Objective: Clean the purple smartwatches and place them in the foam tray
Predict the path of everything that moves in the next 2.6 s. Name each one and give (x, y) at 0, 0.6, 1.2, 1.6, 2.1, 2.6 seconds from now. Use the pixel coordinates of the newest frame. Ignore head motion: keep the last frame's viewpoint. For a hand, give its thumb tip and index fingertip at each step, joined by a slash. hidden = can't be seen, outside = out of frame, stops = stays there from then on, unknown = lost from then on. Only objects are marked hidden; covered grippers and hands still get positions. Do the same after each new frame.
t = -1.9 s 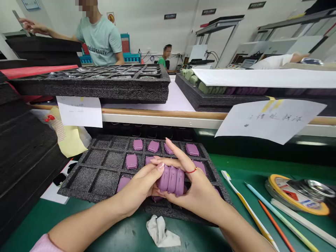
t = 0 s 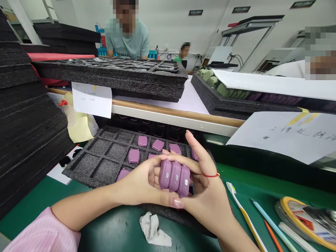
left hand: (186, 208)/(183, 158) (187, 203)/(182, 176) (187, 200)/(184, 177) (186, 201)/(183, 177) (184, 192)/(177, 174) (187, 203)/(183, 178)
right hand: (159, 187)/(184, 134) (159, 182)/(178, 133) (157, 185)/(180, 133) (158, 185)/(179, 133) stops

